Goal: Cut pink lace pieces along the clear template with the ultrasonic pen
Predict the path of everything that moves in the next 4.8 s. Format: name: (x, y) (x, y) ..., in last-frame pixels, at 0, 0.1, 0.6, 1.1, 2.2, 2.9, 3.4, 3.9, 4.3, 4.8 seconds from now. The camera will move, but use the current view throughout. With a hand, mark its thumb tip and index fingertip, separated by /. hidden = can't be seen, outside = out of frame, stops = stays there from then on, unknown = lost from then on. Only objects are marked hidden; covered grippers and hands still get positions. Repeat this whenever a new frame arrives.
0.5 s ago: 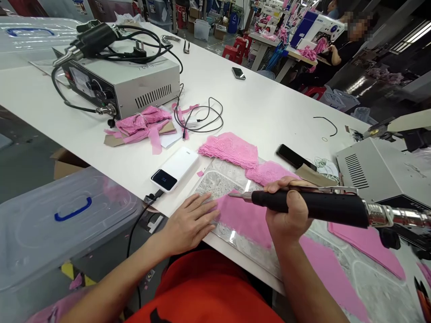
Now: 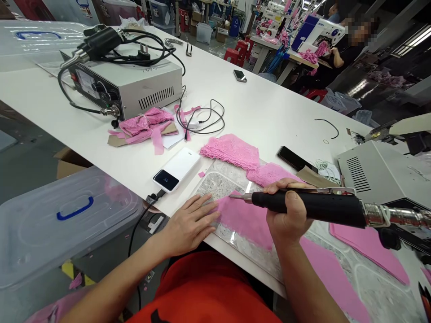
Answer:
black-handled ultrasonic pen: (319, 206) (323, 210) (310, 212) (361, 228) outside outside outside outside outside outside
left hand: (213, 226)/(222, 214) (210, 230)/(220, 217) (202, 232)/(213, 221) (203, 228)/(219, 222) (297, 232)/(296, 230) (305, 258)/(306, 249) (308, 263)/(309, 246) (312, 273)/(318, 253) (313, 273)/(318, 252) unknown
right hand: (288, 192)/(291, 190) (290, 194)/(292, 190) (276, 198)/(280, 195) (322, 211)/(321, 202) outside outside outside outside outside outside

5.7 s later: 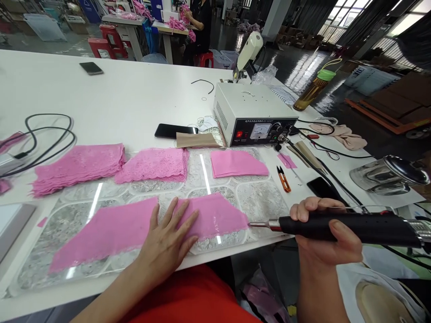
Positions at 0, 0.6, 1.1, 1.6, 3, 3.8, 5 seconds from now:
black-handled ultrasonic pen: (354, 227) (321, 218) (261, 200) (225, 191) (265, 183) (336, 218) (326, 210)
left hand: (194, 232)/(198, 213) (195, 241)/(196, 221) (156, 236)/(163, 229) (178, 236)/(183, 222) (178, 234)/(186, 221) (223, 219)/(226, 209) (227, 225)/(228, 209)
right hand: (334, 221)/(322, 208) (313, 214)/(309, 196) (239, 194)/(240, 183) (203, 187)/(206, 177) (241, 180)/(241, 171) (321, 214)/(312, 199) (325, 205)/(316, 193)

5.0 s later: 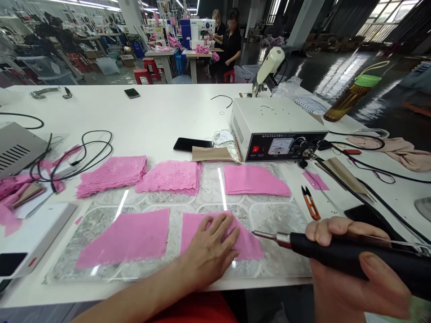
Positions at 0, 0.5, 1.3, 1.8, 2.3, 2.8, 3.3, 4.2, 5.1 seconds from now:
black-handled ultrasonic pen: (370, 261) (319, 230) (375, 248) (406, 279) (393, 274) (375, 269) (361, 258) (339, 245) (312, 242)
left hand: (238, 250)/(240, 230) (240, 252)/(239, 230) (238, 246)/(240, 229) (238, 246)/(241, 229) (238, 247)/(241, 230) (238, 249)/(240, 230) (239, 249)/(240, 230) (239, 250)/(240, 229) (210, 244)/(213, 230)
right hand: (368, 254)/(354, 233) (288, 215)/(292, 204) (337, 233)/(330, 218) (367, 262)/(355, 242) (359, 262)/(351, 246) (343, 256)/(336, 237) (326, 247)/(322, 230) (304, 234)/(305, 221) (280, 227)/(281, 214)

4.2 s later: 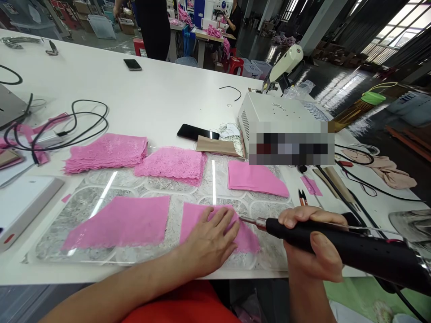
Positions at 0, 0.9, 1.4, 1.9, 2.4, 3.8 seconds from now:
black-handled ultrasonic pen: (350, 248) (326, 244) (301, 235) (295, 234) (275, 226) (249, 237)
left hand: (237, 242)/(239, 223) (211, 235)/(213, 222) (199, 236)/(203, 220) (198, 238)/(200, 221) (188, 243)/(191, 227) (176, 291)/(183, 256)
right hand: (314, 235)/(316, 222) (292, 225)/(295, 213) (273, 217)/(278, 208) (266, 216)/(270, 206) (251, 212)/(255, 206) (232, 224)/(229, 213)

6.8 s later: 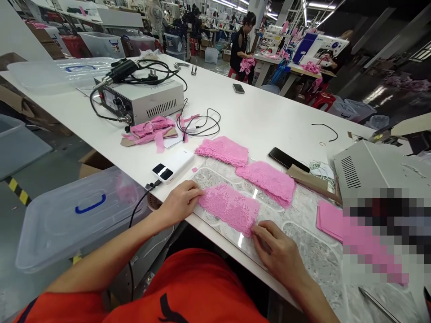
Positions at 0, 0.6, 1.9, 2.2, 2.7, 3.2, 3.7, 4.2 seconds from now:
pink lace piece: (229, 206) (230, 197) (224, 146) stops
left hand: (197, 194)/(205, 196) (200, 179)/(199, 185) (248, 174)/(247, 174) (250, 170)/(247, 175) (262, 176)/(258, 175) (259, 177)/(259, 174) (251, 171)/(254, 170) (254, 161)/(256, 163)
right hand: (256, 234)/(250, 230) (259, 206)/(260, 215) (266, 187)/(267, 183) (270, 182)/(268, 186) (274, 179)/(273, 185) (273, 179)/(273, 185) (276, 179)/(277, 186) (289, 184)/(284, 181)

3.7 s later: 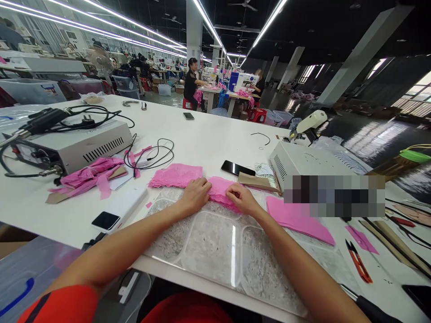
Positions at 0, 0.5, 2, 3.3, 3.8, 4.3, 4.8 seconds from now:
thin pink lace piece: (220, 186) (223, 185) (205, 233) (198, 228) stops
left hand: (207, 192)/(211, 190) (207, 182)/(210, 183) (187, 241)/(197, 231) (210, 269)/(220, 263) (210, 271)/(220, 264) (210, 271)/(219, 266) (218, 265)/(220, 261)
right hand: (227, 193)/(230, 199) (240, 194)/(235, 193) (229, 253)/(224, 258) (225, 253)/(224, 259) stops

